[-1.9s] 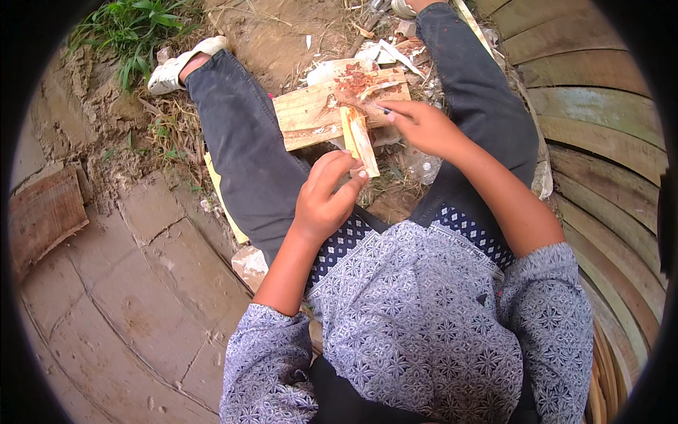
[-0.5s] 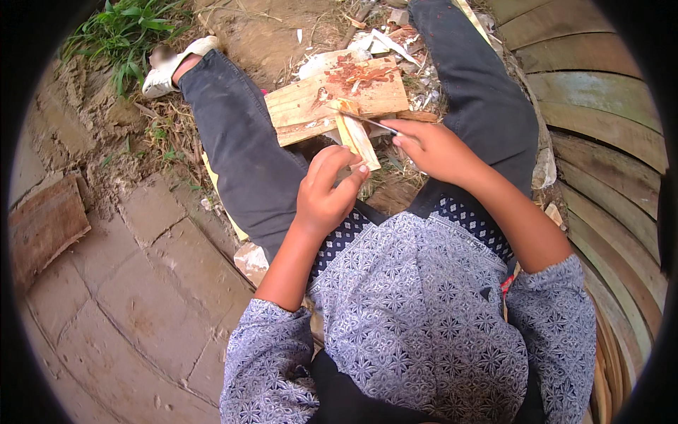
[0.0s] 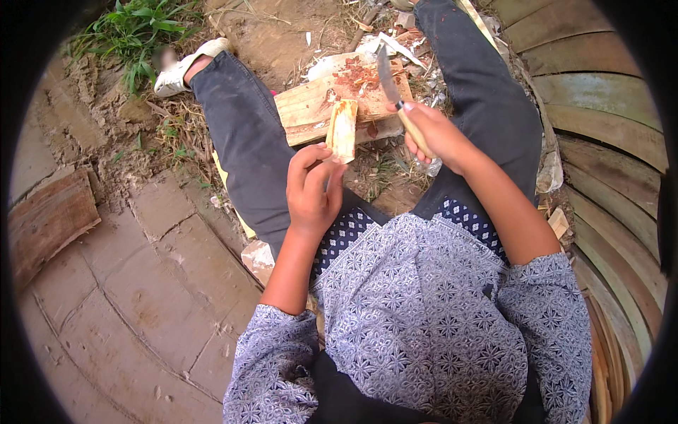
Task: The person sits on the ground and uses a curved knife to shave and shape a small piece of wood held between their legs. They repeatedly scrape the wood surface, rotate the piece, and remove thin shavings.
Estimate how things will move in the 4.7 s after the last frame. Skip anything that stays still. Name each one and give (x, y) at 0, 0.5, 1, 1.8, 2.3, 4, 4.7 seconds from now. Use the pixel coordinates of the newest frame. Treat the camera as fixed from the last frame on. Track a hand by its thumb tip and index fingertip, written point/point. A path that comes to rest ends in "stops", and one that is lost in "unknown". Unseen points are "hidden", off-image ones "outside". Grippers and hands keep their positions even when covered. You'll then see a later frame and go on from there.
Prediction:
small pale piece of wood: (342, 131) (348, 142) (364, 146) (316, 111) (313, 111) (299, 128) (300, 128)
curved knife with wooden handle: (398, 104) (385, 111) (373, 111) (353, 142) (367, 118) (372, 148) (395, 141)
left hand: (341, 165)/(336, 162) (347, 179)/(348, 180) (343, 143)/(321, 107) (308, 130)/(296, 114) (310, 133)/(292, 120) (301, 149)/(273, 140) (303, 148)/(276, 137)
right hand: (400, 114)/(385, 116) (384, 120)/(384, 121) (369, 146)/(362, 121) (367, 150)/(351, 132) (375, 131)/(362, 117) (377, 153)/(375, 151) (386, 155)/(398, 147)

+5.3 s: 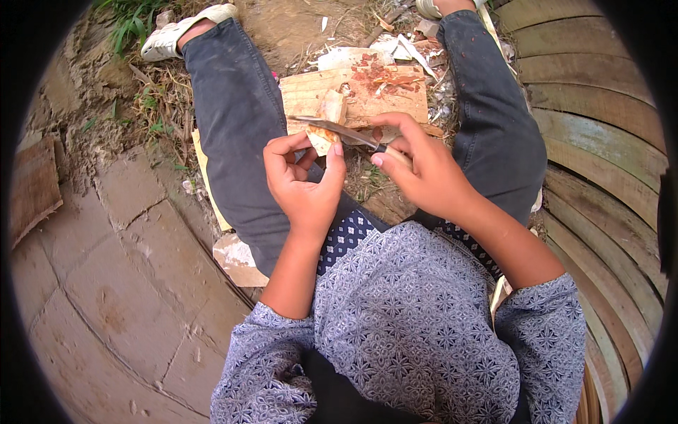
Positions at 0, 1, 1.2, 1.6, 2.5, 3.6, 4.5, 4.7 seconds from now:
small pale piece of wood: (327, 121) (314, 122) (316, 118) (319, 116) (324, 121) (338, 114) (344, 112) (337, 120)
curved knife with wooden handle: (377, 146) (372, 121) (352, 151) (377, 117) (404, 114) (370, 153) (383, 152) (384, 150)
left hand: (337, 147)/(305, 135) (314, 146)/(285, 137) (308, 143)/(285, 135) (315, 140)/(289, 130) (266, 113)/(263, 103) (324, 109)/(314, 89) (322, 84)/(336, 99) (287, 101)/(316, 108)
right hand: (382, 160)/(378, 141) (377, 130)/(373, 126) (358, 153)/(352, 141) (377, 121)/(376, 117) (397, 121)/(399, 112) (376, 158)/(364, 135) (391, 148)/(376, 124) (384, 158)/(375, 132)

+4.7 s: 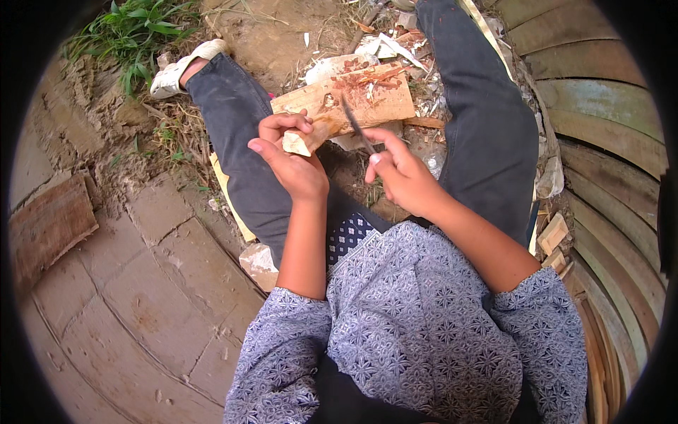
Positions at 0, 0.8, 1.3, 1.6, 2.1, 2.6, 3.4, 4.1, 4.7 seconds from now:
small pale piece of wood: (314, 134) (307, 143) (306, 144) (305, 141) (310, 140) (310, 140) (305, 145) (311, 143) (302, 138)
curved knife with wooden handle: (372, 152) (341, 155) (340, 154) (332, 170) (351, 144) (355, 142) (335, 156) (381, 142) (349, 123)
left hand: (265, 126)/(294, 126) (259, 154)/(276, 153) (257, 155)/(273, 155) (255, 153)/(271, 153) (269, 146)/(282, 147) (266, 145)/(281, 147) (260, 148)/(275, 151) (321, 173)/(298, 150) (316, 156)/(279, 137)
right hand: (371, 160)/(361, 136) (342, 161)/(337, 153) (341, 159)/(335, 152) (336, 165)/(332, 157) (351, 146)/(349, 141) (356, 144)/(354, 139) (341, 155)/(336, 149) (388, 153)/(373, 132) (364, 138)/(351, 123)

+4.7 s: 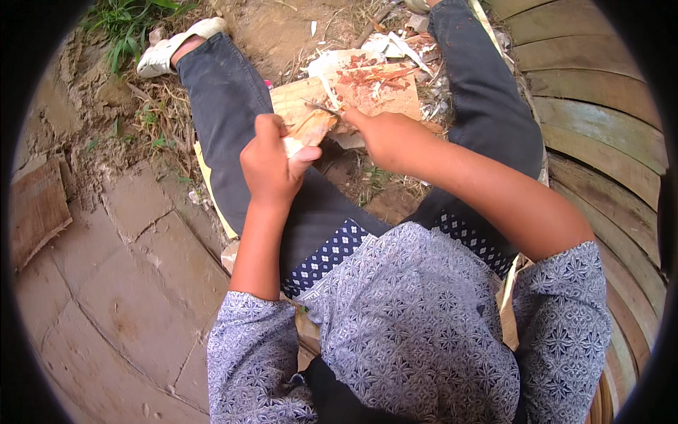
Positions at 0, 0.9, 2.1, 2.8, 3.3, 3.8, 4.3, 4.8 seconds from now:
small pale piece of wood: (309, 131) (305, 139) (325, 121) (312, 102) (311, 99) (314, 104) (315, 99) (352, 83)
curved knife with wooden handle: (353, 120) (366, 140) (353, 136) (344, 110) (343, 109) (341, 110) (360, 121) (385, 121)
left hand: (327, 153)/(279, 128) (321, 170)/(279, 138) (325, 115)/(294, 104) (299, 73)/(277, 80) (300, 68)/(275, 72) (306, 65)/(277, 70) (305, 81)/(283, 76) (349, 78)/(321, 67)
right hand: (367, 137)/(354, 120) (380, 155)/(362, 133) (362, 147)/(350, 127) (347, 115)/(341, 105) (353, 129)/(353, 114) (354, 132)/(353, 121) (367, 129)/(357, 110) (386, 130)/(385, 113)

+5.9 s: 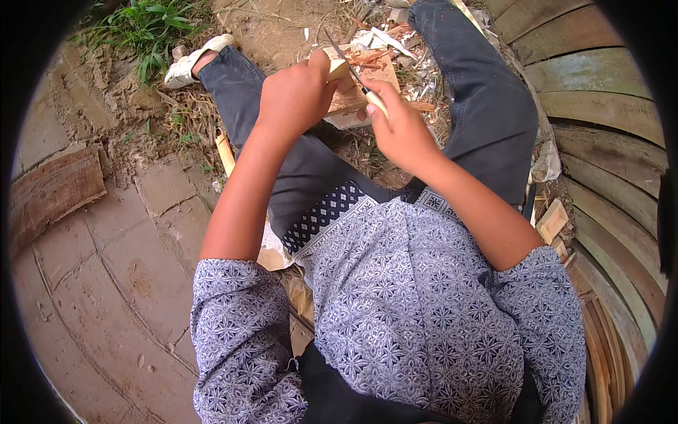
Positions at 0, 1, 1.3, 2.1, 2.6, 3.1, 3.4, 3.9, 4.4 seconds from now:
small pale piece of wood: (339, 73) (337, 80) (333, 86) (330, 93) (336, 99) (336, 97) (335, 98) (344, 98) (341, 103)
curved knife with wooden handle: (364, 90) (375, 108) (377, 105) (358, 104) (372, 111) stops
left hand: (333, 83)/(316, 69) (330, 84)/(309, 77) (334, 95)/(323, 80) (327, 98)/(311, 90) (327, 116)/(321, 100) (328, 116)/(320, 100) (326, 116)/(321, 99) (339, 112)/(333, 93) (335, 117)/(328, 98)
right hand: (371, 112)/(368, 90) (374, 121)/(371, 100) (379, 118)/(376, 99) (366, 124)/(354, 98) (373, 126)/(362, 101) (376, 126)/(366, 101) (381, 127)/(369, 102) (379, 122)/(368, 99) (385, 124)/(371, 103)

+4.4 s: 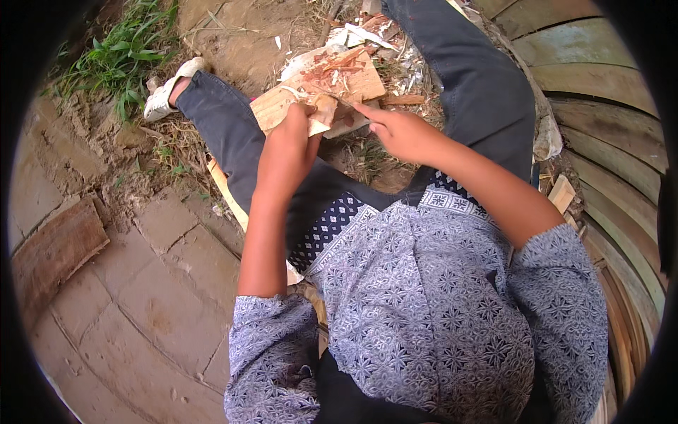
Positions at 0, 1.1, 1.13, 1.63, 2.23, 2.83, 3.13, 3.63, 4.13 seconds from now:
small pale piece of wood: (322, 113) (313, 132) (315, 130) (344, 124) (293, 88) (307, 90) stops
curved knife with wooden handle: (361, 112) (372, 105) (374, 105) (358, 99) (358, 107) (349, 92) (344, 98) (345, 102) (348, 97)
left hand: (318, 128)/(307, 110) (309, 156)/(294, 139) (310, 158)/(293, 141) (323, 112)/(295, 95) (280, 98)/(269, 76) (288, 103)/(287, 77) (297, 101)/(298, 74) stops
right hand: (372, 124)/(355, 104) (368, 124)/(364, 111) (368, 126)/(366, 117) (355, 132)/(351, 106) (371, 134)/(357, 100) (365, 121)/(353, 86) (362, 124)/(348, 91) (360, 126)/(349, 91) (359, 118)/(349, 87)

